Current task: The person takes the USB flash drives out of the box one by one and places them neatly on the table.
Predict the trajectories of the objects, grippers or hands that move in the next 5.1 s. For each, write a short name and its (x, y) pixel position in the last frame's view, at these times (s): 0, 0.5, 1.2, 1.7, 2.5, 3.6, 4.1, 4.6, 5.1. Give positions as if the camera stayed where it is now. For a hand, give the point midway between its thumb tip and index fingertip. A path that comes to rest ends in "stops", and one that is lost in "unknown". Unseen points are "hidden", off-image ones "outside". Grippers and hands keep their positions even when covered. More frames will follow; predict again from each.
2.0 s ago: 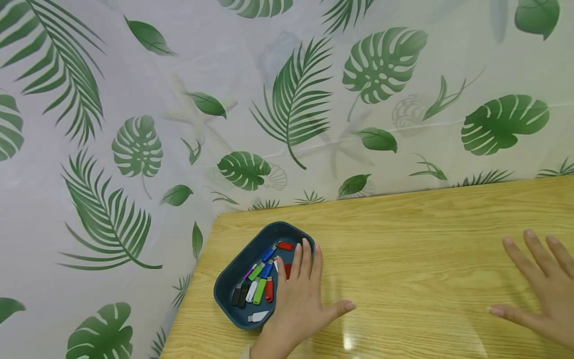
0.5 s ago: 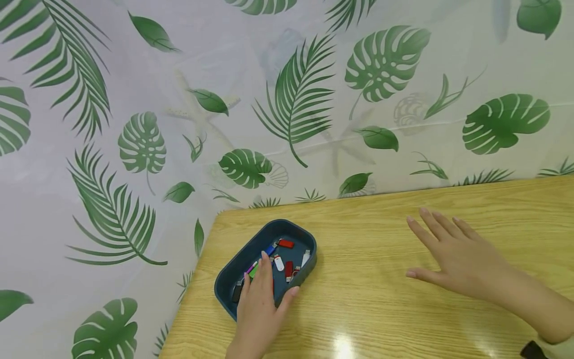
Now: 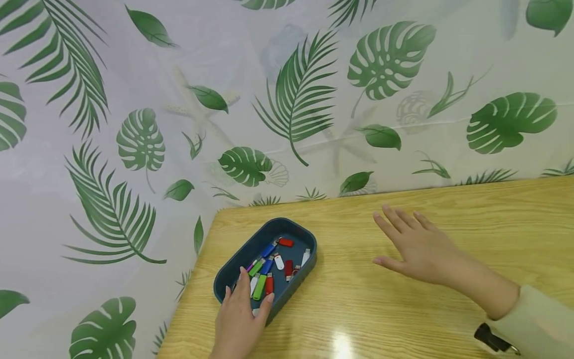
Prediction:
dark blue plastic box: (265, 270) (265, 270) (266, 271) (266, 272) (278, 269) (316, 265) (338, 265) (363, 268) (389, 269)
left hand: (271, 273) (250, 283) (250, 304) (250, 308) (257, 299) (282, 290) (294, 286) (312, 286) (328, 279)
right hand: (375, 231) (348, 231) (326, 239) (322, 241) (333, 239) (377, 253) (400, 265) (428, 276) (454, 286)

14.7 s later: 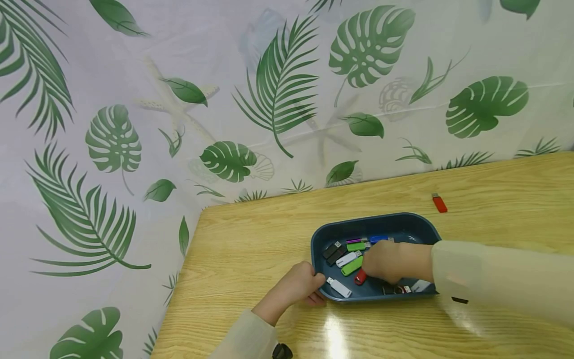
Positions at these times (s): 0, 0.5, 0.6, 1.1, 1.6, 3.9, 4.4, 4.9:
dark red USB drive: hidden hidden hidden (411, 242) (434, 219) hidden (462, 201) (462, 201)

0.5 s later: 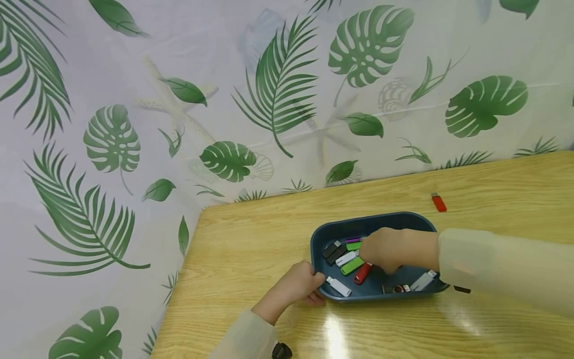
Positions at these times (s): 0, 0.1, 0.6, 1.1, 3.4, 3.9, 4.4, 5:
dark red USB drive: hidden hidden (411, 241) (434, 219) hidden (461, 200) stops

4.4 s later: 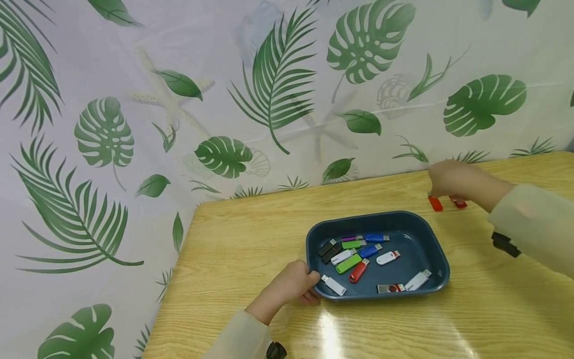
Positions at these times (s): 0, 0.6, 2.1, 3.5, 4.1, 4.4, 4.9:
red and silver swivel USB drive: (390, 288) (390, 288) (390, 288) (381, 283) (384, 272) (385, 273) (393, 261)
right hand: (431, 193) (400, 217) (384, 262) (376, 268) (373, 266) (378, 267) (381, 254)

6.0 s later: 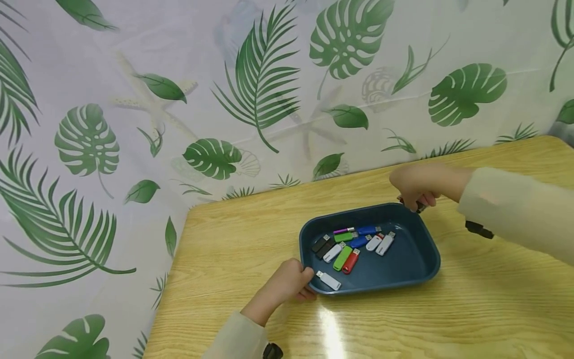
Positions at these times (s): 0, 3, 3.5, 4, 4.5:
red and silver swivel USB drive: (416, 205) (468, 185) (468, 185) hidden hidden

